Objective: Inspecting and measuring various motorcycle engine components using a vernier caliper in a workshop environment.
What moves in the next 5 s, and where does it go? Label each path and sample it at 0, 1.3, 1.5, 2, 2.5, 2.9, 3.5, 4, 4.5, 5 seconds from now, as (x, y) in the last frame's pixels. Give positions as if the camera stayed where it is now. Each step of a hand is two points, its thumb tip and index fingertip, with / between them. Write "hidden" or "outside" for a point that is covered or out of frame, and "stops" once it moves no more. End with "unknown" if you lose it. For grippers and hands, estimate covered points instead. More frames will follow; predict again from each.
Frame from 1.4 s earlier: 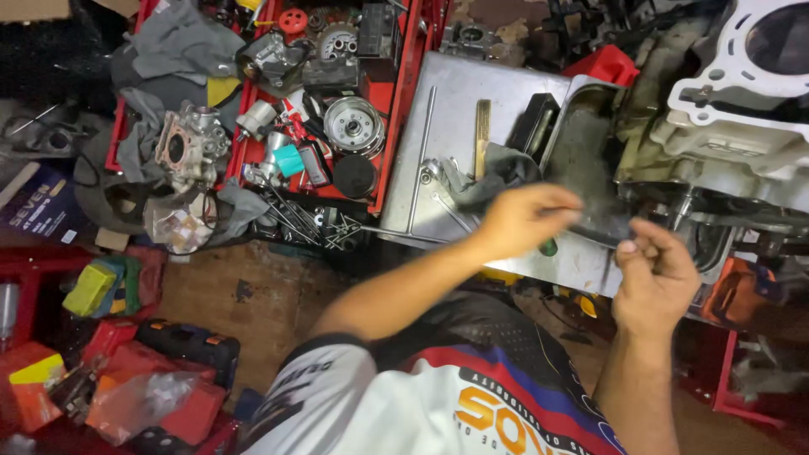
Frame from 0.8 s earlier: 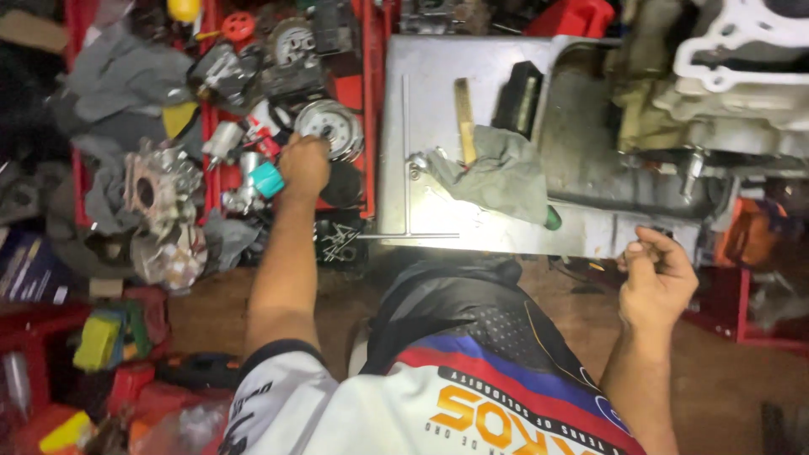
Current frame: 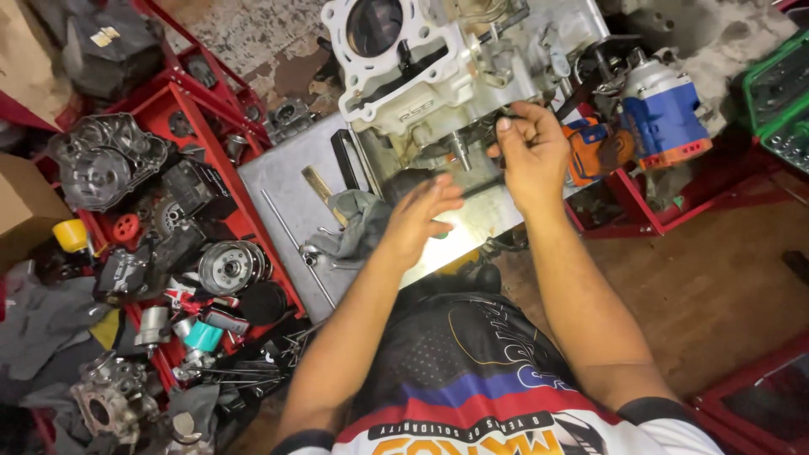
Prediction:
large steel gear: (453, 136) (459, 168) (466, 176) (465, 190) (442, 217) (393, 248) (336, 298) (204, 392) (158, 400) (121, 280)
small dark idler gear: (506, 126) (508, 125) (523, 146) (546, 186) (530, 205) (485, 184) (485, 211) (273, 238) (262, 246) (284, 250)
left hand: (437, 185)/(447, 178) (465, 172)/(482, 172) (470, 186)/(480, 178) (485, 206)/(484, 192) (459, 231)/(456, 216) (419, 261)/(414, 248) (352, 278)/(343, 272) (261, 371)/(255, 369) (220, 380)/(216, 380) (190, 272)/(187, 272)
right hand: (505, 123)/(514, 106) (528, 143)/(518, 156) (540, 160)/(531, 168) (573, 193)/(554, 202) (566, 174)/(522, 190) (480, 174)/(479, 145) (483, 193)/(493, 194) (262, 251)/(268, 247) (251, 248)/(258, 246) (269, 256)/(274, 256)

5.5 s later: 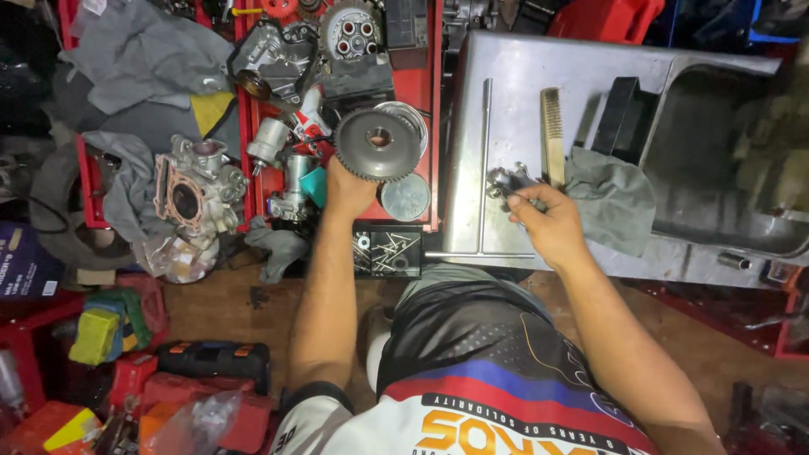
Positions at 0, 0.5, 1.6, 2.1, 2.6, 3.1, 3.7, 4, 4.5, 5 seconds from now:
large steel gear: (378, 144) (363, 144) (264, 141) (283, 137) (303, 137) (295, 145) stops
small dark idler gear: (531, 202) (572, 249) (573, 261) (572, 270) (602, 278) (647, 284) (588, 267) (472, 206) (375, 105) (398, 115)
left hand: (385, 160)/(380, 158) (377, 171)/(356, 161) (285, 152)/(248, 151) (291, 137)/(274, 132) (323, 145)/(287, 141) (591, 275)/(602, 242) (593, 285)/(602, 262) (491, 214)/(485, 198) (379, 124)/(378, 119) (396, 121)/(389, 121)
right hand: (511, 199)/(513, 197) (553, 241)/(554, 240) (556, 255)/(558, 253) (552, 261)/(554, 260) (634, 262)/(605, 256) (720, 279)/(653, 249) (639, 244)/(600, 199) (585, 233)/(574, 177) (638, 279)/(638, 241) (659, 303)/(654, 271)

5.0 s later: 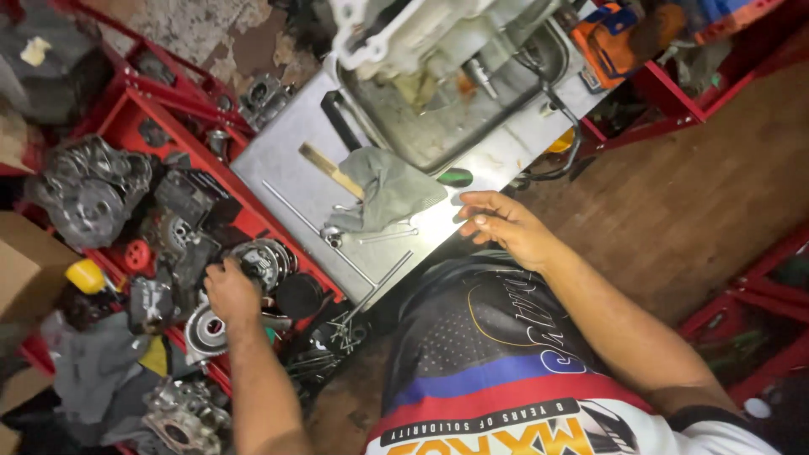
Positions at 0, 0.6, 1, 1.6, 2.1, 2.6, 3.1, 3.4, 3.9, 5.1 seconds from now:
small dark idler gear: (235, 259) (259, 267) stops
grey cloth rag: (389, 188) (393, 178) (389, 189) (390, 178) (391, 181) (390, 180) (352, 196) (426, 180) (400, 230) (437, 253)
left hand: (237, 264)/(234, 269) (421, 182)/(404, 161) (404, 179)/(396, 173) (403, 173)/(400, 157) (402, 190)/(390, 171) (403, 190)/(396, 172) (326, 200)/(323, 181) (374, 207)/(390, 196) (370, 219)/(388, 234) (423, 220)/(426, 238)
right hand: (479, 221)/(465, 197) (525, 184)/(512, 167) (578, 179)/(561, 161) (545, 149)/(527, 121) (478, 113)/(475, 46) (490, 94)/(476, 47) (466, 165)/(448, 141) (441, 308)/(403, 215) (442, 310)/(397, 269) (426, 233)/(436, 221)

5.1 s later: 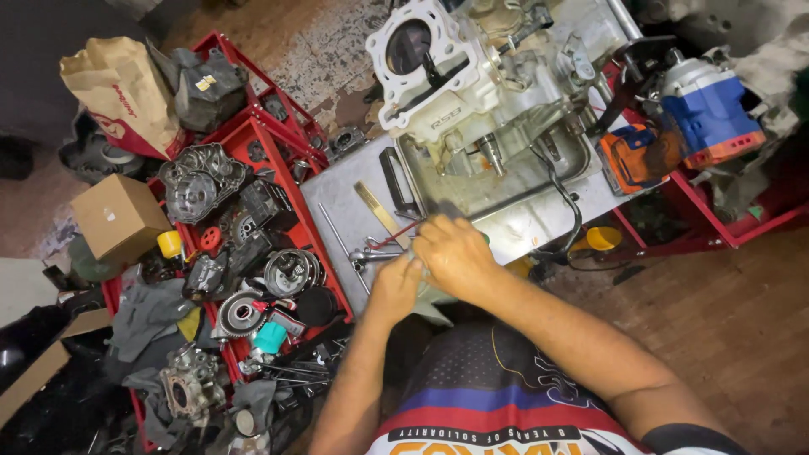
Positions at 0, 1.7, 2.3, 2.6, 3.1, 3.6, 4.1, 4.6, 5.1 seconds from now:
grey cloth rag: (427, 288) (409, 257) stops
left hand: (417, 253)/(418, 270) (434, 113)/(393, 60) (439, 116)/(402, 65) (433, 121)/(370, 65) (431, 116)/(358, 30) (431, 118)/(362, 36) (435, 126)/(365, 42) (439, 138)/(370, 52) (434, 133)/(364, 50)
right hand: (417, 264)/(426, 256) (493, 56)/(512, 43) (510, 45)/outside (505, 53)/outside (506, 42)/outside (504, 46)/outside (514, 51)/(512, 4) (523, 49)/outside (523, 58)/(520, 4)

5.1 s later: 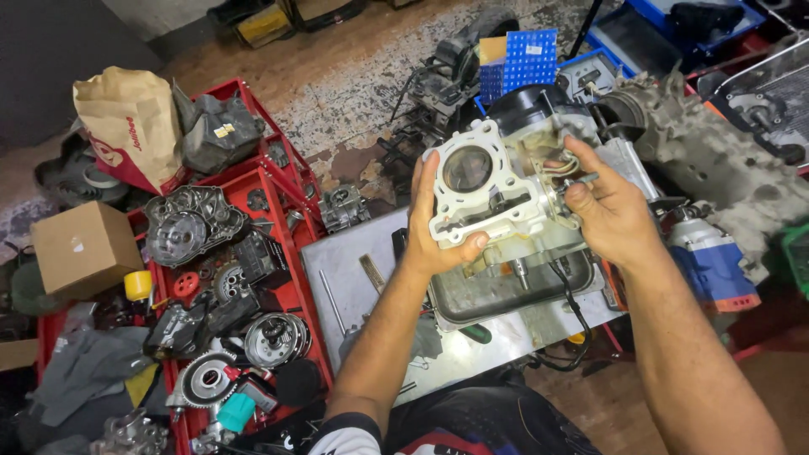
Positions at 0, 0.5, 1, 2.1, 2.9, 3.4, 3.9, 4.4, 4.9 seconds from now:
silver engine cylinder block: (488, 186) (470, 179) (467, 188) (457, 185) (450, 178) (377, 166) (286, 300) (308, 305) (322, 301)
small metal dowel pins: hidden hidden hidden hidden hidden hidden (299, 313) (319, 309) (330, 309)
left hand: (484, 243)/(430, 159) (470, 235)/(405, 146) (463, 243)/(402, 153) (463, 243)/(395, 152) (451, 237)/(384, 149) (373, 250)/(273, 137) (241, 353)/(256, 296) (261, 350)/(291, 300) (291, 333)/(310, 302)
right hand: (570, 192)/(569, 145) (562, 176)/(561, 124) (551, 183)/(557, 128) (547, 188)/(553, 134) (536, 171)/(544, 120) (485, 161)/(495, 85) (407, 311)/(392, 274) (360, 345)/(361, 323) (329, 307)/(338, 303)

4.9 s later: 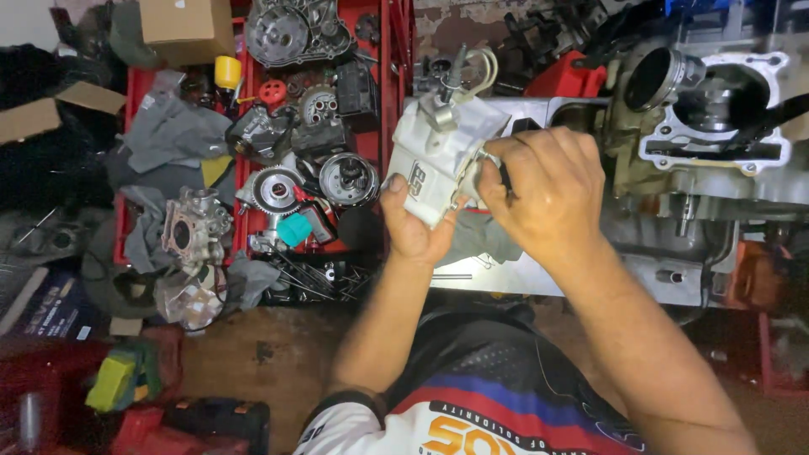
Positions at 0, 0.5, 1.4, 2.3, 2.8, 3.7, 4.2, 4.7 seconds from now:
silver engine cylinder block: (442, 152) (443, 151) (388, 142) (385, 148) (335, 148) (214, 215) (205, 233) (214, 233)
small metal dowel pins: (484, 154) (489, 152) (478, 207) (401, 181) (438, 179) (380, 210) (368, 205) (376, 200)
left hand: (399, 170)/(426, 148) (402, 168)/(414, 137) (344, 177)/(365, 147) (357, 168)/(376, 149) (306, 173)/(302, 150) (195, 253)/(187, 229) (193, 274)/(194, 259) (198, 275)/(200, 255)
right hand: (485, 151)/(496, 151) (489, 154)/(494, 147) (473, 217)/(470, 186) (393, 189)/(404, 185) (427, 183)/(430, 178) (375, 218)/(368, 212) (369, 212)/(362, 201) (377, 205)/(369, 193)

